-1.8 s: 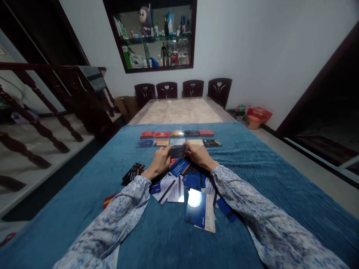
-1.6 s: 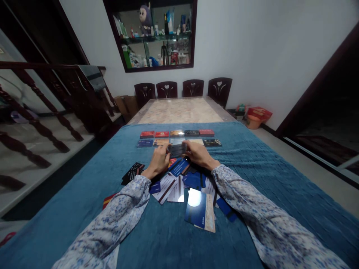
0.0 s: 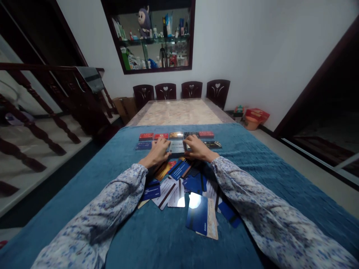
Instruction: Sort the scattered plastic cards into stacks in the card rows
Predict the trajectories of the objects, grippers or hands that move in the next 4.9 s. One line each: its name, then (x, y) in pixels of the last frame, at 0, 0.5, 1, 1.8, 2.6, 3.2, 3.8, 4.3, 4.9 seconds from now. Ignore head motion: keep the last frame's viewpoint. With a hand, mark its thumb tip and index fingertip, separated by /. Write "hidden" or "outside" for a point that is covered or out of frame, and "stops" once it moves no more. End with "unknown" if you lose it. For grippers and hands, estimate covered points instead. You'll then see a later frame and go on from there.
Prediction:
gold card: (165, 170) (165, 170) (165, 170) (165, 170) (165, 170) (165, 170) (165, 170) (159, 166) (155, 165)
left hand: (169, 153)/(172, 145) (170, 149)/(172, 144) (171, 147)/(172, 145) (171, 149)/(169, 147) (171, 149)/(170, 147) (166, 151)/(170, 149) (152, 169)/(168, 167) (146, 171)/(162, 161) (151, 168)/(154, 166)
right hand: (185, 153)/(182, 145) (185, 148)/(183, 142) (185, 148)/(184, 144) (185, 148)/(185, 147) (185, 149)/(183, 146) (183, 146)/(179, 142) (175, 155)/(171, 153) (165, 163)/(161, 159) (158, 174)/(163, 168)

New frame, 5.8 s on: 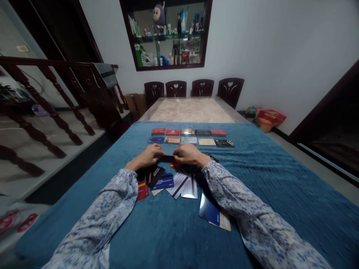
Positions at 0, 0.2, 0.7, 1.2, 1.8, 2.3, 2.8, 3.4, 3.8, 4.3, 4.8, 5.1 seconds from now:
gold card: (167, 158) (168, 157) (167, 153) (168, 153) (167, 152) (167, 151) (169, 150) (174, 144) (179, 139) (185, 131) stops
left hand: (159, 156)/(165, 158) (157, 155)/(164, 156) (158, 153)/(164, 152) (159, 153)/(162, 150) (159, 157)/(163, 150) (160, 156)/(163, 147) (162, 156)/(165, 147) (166, 152)/(169, 143) (171, 146)/(174, 139) (178, 137)/(179, 133) (181, 134)/(181, 130) (181, 135)/(181, 132)
right hand: (175, 157)/(174, 158) (177, 154)/(175, 156) (178, 151)/(173, 150) (177, 152)/(174, 148) (177, 153)/(174, 149) (177, 154)/(172, 145) (178, 152)/(174, 145) (181, 150)/(180, 144) (186, 144)/(185, 139) (191, 137)/(192, 134) stops

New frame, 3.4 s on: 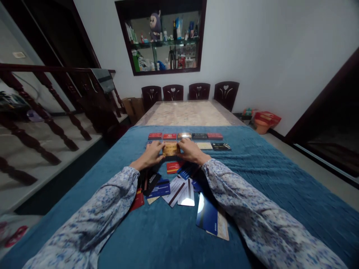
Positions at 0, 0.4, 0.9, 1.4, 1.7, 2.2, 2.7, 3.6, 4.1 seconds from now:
gold card: (171, 149) (176, 144) (182, 136) stops
left hand: (163, 157)/(166, 147) (168, 150)/(171, 144) (175, 141)/(176, 137) (178, 138)/(178, 134) (178, 139)/(178, 136) (178, 139)/(179, 138) (177, 140)/(179, 138) (176, 139)/(178, 136) (172, 145)/(177, 141)
right hand: (178, 155)/(177, 148) (183, 149)/(182, 143) (189, 141)/(189, 138) (190, 138)/(190, 135) (190, 139)/(190, 136) (190, 141)/(190, 137) (189, 141)/(189, 137) (188, 137)/(186, 131) (191, 143)/(188, 142)

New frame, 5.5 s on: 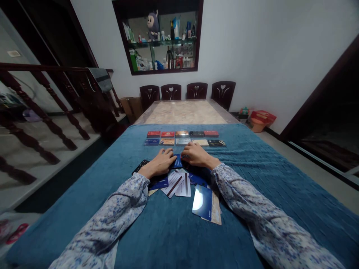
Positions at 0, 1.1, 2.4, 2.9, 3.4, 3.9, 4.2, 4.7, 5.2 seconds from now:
blue card with white text: (177, 161) (171, 161) (171, 157) (172, 155) (172, 153) (172, 152) (172, 151) (168, 151) (157, 148)
left hand: (168, 165)/(177, 160) (163, 164)/(169, 162) (163, 156)/(168, 155) (162, 155)/(167, 153) (163, 155)/(167, 150) (164, 156)/(167, 147) (164, 158)/(168, 147) (161, 157)/(166, 146) (147, 153)/(155, 144)
right hand: (183, 159)/(182, 158) (176, 167)/(174, 163) (180, 154)/(175, 151) (181, 157)/(176, 151) (182, 156)/(175, 148) (181, 156)/(177, 146) (179, 157)/(177, 146) (177, 157)/(174, 147) (164, 153)/(162, 145)

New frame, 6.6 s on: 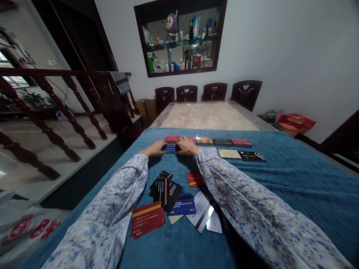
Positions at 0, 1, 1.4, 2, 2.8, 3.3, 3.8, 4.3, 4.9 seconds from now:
black card with white text: (161, 182) (161, 182) (161, 182) (161, 182) (161, 182) (165, 180) (166, 181) (167, 177) (167, 171)
left hand: (162, 153)/(168, 148) (162, 153)/(168, 150) (162, 153)/(168, 146) (155, 161)/(158, 156) (156, 170)/(161, 166) (166, 185)/(167, 181) (164, 186)/(166, 186) (162, 182)/(165, 183) (156, 172)/(163, 169)
right hand: (176, 153)/(176, 148) (176, 154)/(175, 148) (176, 154)/(175, 147) (174, 161)/(168, 159) (171, 183)/(165, 180) (174, 182)/(170, 175) (174, 183)/(171, 176) (175, 176)/(171, 176) (177, 169)/(172, 164)

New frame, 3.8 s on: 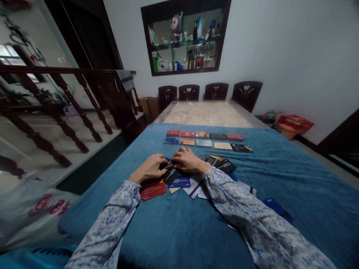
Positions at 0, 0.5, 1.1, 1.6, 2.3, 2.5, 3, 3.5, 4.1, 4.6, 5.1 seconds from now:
black card with white text: (168, 164) (168, 161) (168, 156) (168, 154) (169, 153) (169, 153) (170, 154) (176, 152) (192, 148) (205, 143) (213, 139)
left hand: (166, 169)/(167, 169) (164, 165)/(167, 166) (159, 157)/(165, 156) (160, 157)/(162, 153) (161, 160)/(165, 151) (160, 160)/(164, 149) (163, 159)/(167, 149) (169, 158)/(172, 148) (183, 153)/(187, 144) (195, 149)/(200, 140) (203, 145)/(208, 137)
right hand: (174, 167)/(171, 162) (175, 162)/(172, 162) (177, 157)/(172, 152) (178, 158)/(173, 151) (178, 159)/(174, 149) (177, 159)/(174, 149) (179, 157)/(175, 148) (185, 157)/(182, 146) (199, 155)/(197, 145) (212, 150)/(210, 141) (219, 146)/(217, 139)

